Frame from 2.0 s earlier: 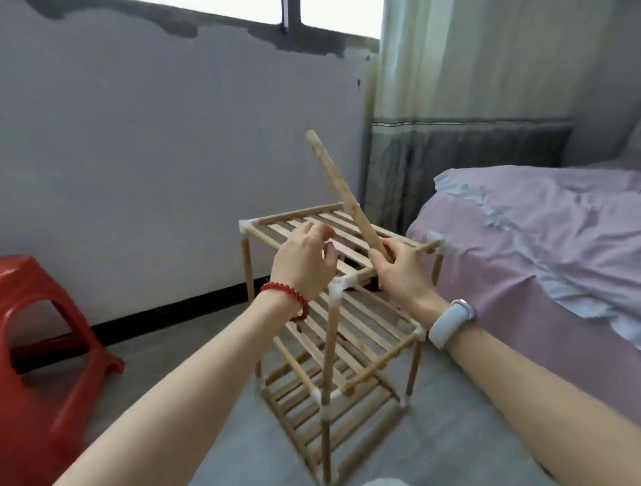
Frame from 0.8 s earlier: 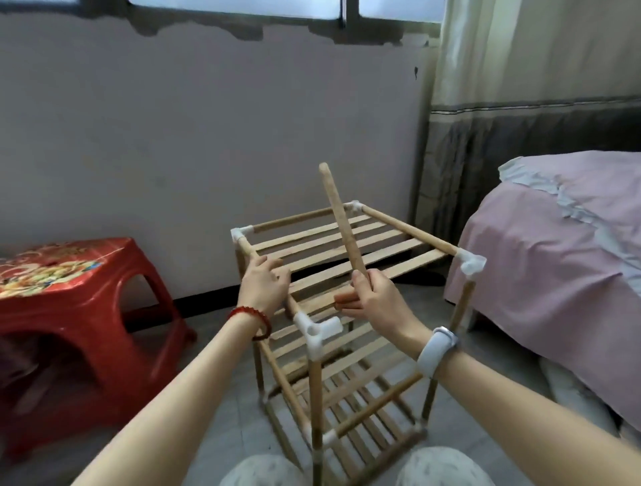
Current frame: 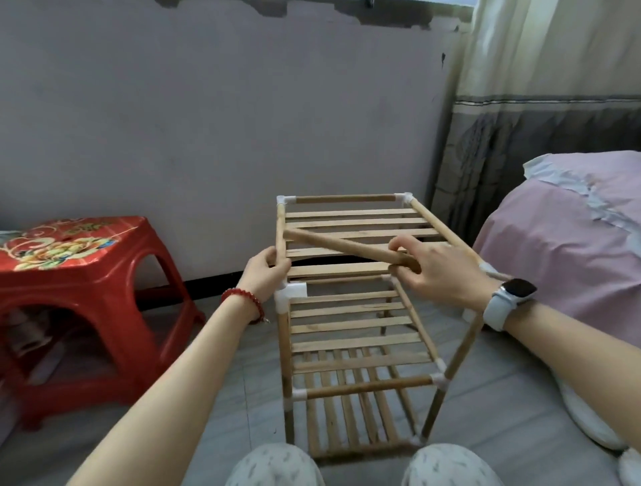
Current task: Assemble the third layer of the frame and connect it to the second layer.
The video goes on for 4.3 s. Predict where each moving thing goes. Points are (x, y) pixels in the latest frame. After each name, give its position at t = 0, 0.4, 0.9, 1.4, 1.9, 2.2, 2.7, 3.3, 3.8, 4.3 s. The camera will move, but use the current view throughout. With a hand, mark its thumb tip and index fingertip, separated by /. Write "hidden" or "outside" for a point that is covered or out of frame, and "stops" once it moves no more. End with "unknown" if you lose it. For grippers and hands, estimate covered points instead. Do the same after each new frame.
wooden slatted shelf rack: (361, 311) (357, 313) (359, 313) (357, 308) (354, 310) (366, 310) (358, 306) (337, 312) (338, 313) (332, 310)
round wooden rod: (386, 256) (410, 275) (404, 282) (395, 281) (386, 281) (385, 279) (337, 278) (315, 277) (311, 277) (304, 276)
left hand: (291, 258)/(289, 246) (283, 267)/(292, 264) (282, 270)/(283, 263) (278, 255)/(288, 250) (285, 247)/(285, 250) (384, 262)/(375, 251) (371, 272)/(363, 280) (419, 299)/(396, 303) (413, 300)/(392, 299) (408, 302)/(387, 299)
right hand: (391, 262)/(388, 250) (408, 277)/(398, 266) (397, 284)/(398, 279) (371, 284)/(375, 280) (357, 282)/(352, 279) (480, 236)/(474, 235) (432, 282)/(426, 288) (407, 259)/(405, 282) (404, 263)/(401, 282) (400, 261)/(398, 280)

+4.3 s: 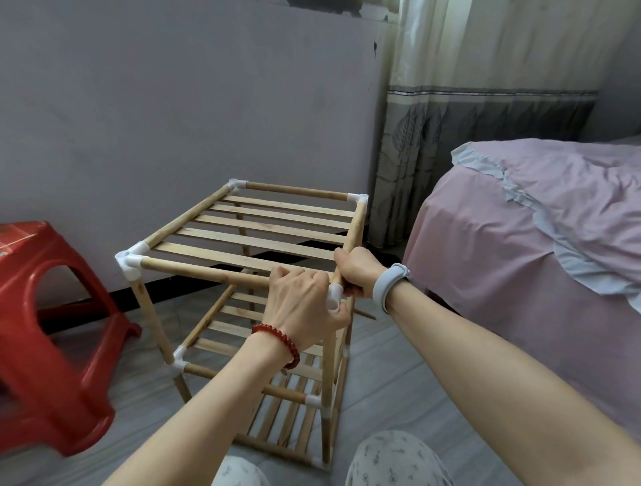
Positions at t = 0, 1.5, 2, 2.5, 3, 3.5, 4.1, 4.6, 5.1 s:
wooden slatted shelf rack: (268, 311) (254, 307) (246, 308) (246, 309) (251, 309) (247, 308) (254, 312) (256, 310) (260, 315)
round wooden rod: (232, 278) (217, 281) (217, 276) (214, 277) (218, 281) stops
left hand: (343, 294)/(323, 293) (338, 309)/(310, 308) (293, 273)/(296, 286) (286, 283)/(290, 296) (291, 289)/(294, 298) (314, 296)/(303, 305) (339, 304)/(305, 278) (319, 298)/(305, 293) (332, 286)/(314, 272)
right hand: (337, 252)/(336, 271) (333, 243)/(329, 261) (320, 268)/(319, 268) (314, 306)/(326, 296) (310, 310)/(323, 304) (349, 262)/(342, 257) (325, 262)/(322, 270) (323, 262)/(321, 273) (311, 263)/(316, 273)

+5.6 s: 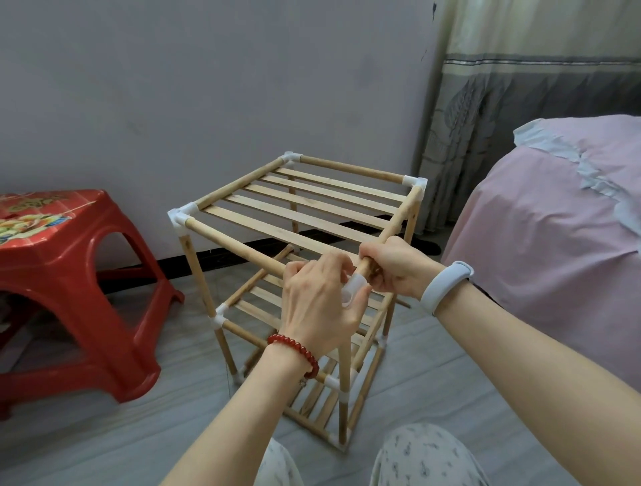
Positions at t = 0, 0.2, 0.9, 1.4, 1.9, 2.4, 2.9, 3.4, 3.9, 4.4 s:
wooden slatted shelf rack: (301, 296) (308, 296) (311, 286) (309, 282) (319, 280) (322, 278) (330, 275) (326, 276) (323, 272) (319, 272)
round wooden rod: (260, 259) (261, 256) (207, 227) (202, 224) (213, 222) (214, 222) (224, 219) (219, 212) (218, 212) (226, 215)
left hand: (369, 280)/(350, 269) (373, 273)/(357, 268) (263, 263)/(266, 256) (230, 250)/(234, 245) (233, 258)/(244, 252) (239, 260)/(242, 256) (248, 257)/(248, 254) (228, 213)/(257, 225) (225, 211)/(253, 217) (242, 208)/(268, 214)
right hand: (356, 256)/(359, 259) (357, 256)/(358, 259) (279, 247)/(267, 244) (263, 266)/(256, 261) (262, 268)/(262, 258) (247, 272)/(268, 265) (257, 272)/(270, 267) (289, 219)/(298, 237) (288, 217)/(302, 247) (297, 216)/(306, 245)

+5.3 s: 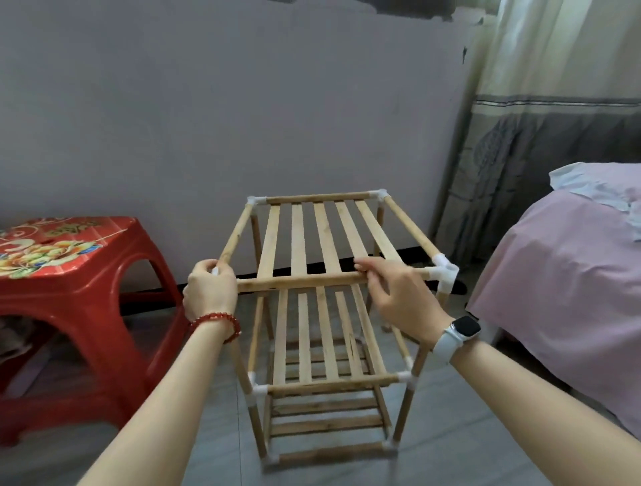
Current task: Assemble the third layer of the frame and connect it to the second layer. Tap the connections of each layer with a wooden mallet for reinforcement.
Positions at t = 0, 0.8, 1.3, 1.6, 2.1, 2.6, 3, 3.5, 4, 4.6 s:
wooden slatted shelf rack: (322, 321) (309, 329) (307, 326) (306, 326) (293, 320) (336, 355) stops
round wooden rod: (234, 238) (233, 228) (228, 230) (236, 222) (232, 203) (270, 208) stops
small wooden mallet: hidden (417, 335) (417, 335) (417, 335) (417, 335) (417, 335) (417, 335) (411, 332) (425, 352) (494, 344)
left hand: (217, 262)/(218, 261) (368, 279)/(361, 293) (354, 290)/(361, 302) (328, 296)/(334, 298) (253, 245)/(258, 241) (429, 349)/(428, 335) (415, 367)/(414, 356) (415, 389)/(407, 366) (414, 375)/(408, 361) (448, 309)/(421, 305)
right hand: (370, 273)/(357, 262) (395, 267)/(394, 287) (398, 275)/(396, 290) (376, 280)/(381, 275) (315, 306)/(304, 317) (484, 375)/(469, 376) (446, 365)/(444, 359) (427, 356)/(427, 342) (438, 385)/(435, 384) (535, 371)/(532, 366)

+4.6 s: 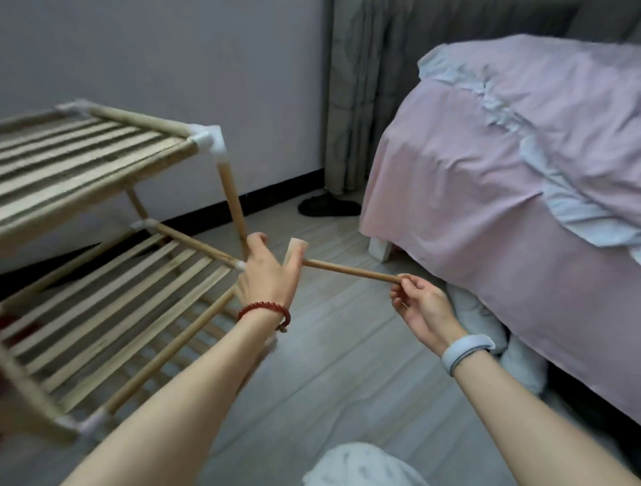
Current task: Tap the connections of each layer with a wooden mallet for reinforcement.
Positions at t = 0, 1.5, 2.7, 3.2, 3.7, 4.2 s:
wooden slatted shelf rack: (120, 271) (47, 287) outside outside outside outside
round wooden rod: (20, 122) outside outside outside outside outside
small wooden mallet: (343, 269) (277, 180) (173, 55) (203, 96) (167, 175) outside
left hand: (296, 236)/(268, 237) (140, 156)/(139, 141) (58, 163)/(88, 176) (61, 163)/(91, 177) (27, 146)/(54, 139) outside
right hand: (401, 280)/(397, 276) (213, 130)/(214, 95) outside/(110, 10) (106, 81)/(136, 89) (85, 50)/(107, 121) (14, 183)/(29, 174)

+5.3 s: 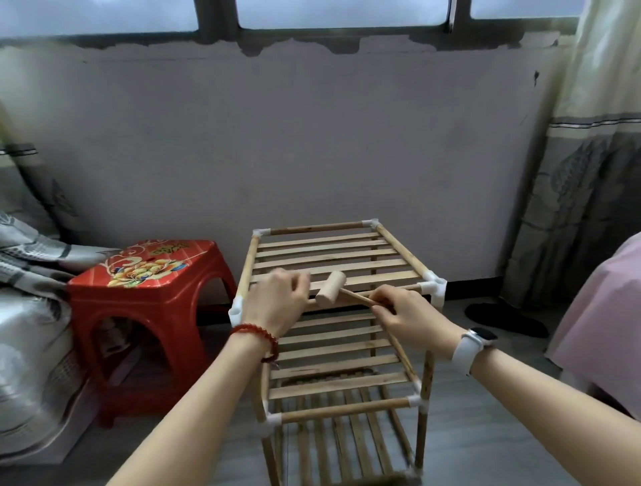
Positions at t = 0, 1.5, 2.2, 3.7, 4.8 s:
wooden slatted shelf rack: (339, 346) (418, 348) (418, 349) (429, 354) (476, 367)
round wooden rod: (316, 227) (343, 256) (342, 257) (368, 294) (472, 326)
small wooden mallet: (366, 300) outside outside (583, 326) outside
left hand: (303, 264)/(301, 277) (517, 316)/(497, 302) (518, 319)/(496, 304) (447, 364)/(466, 324) (617, 372)/(581, 322)
right hand: (369, 304)/(364, 300) (611, 192)/(629, 203) (584, 204)/(596, 214) (527, 288)/(542, 285) outside

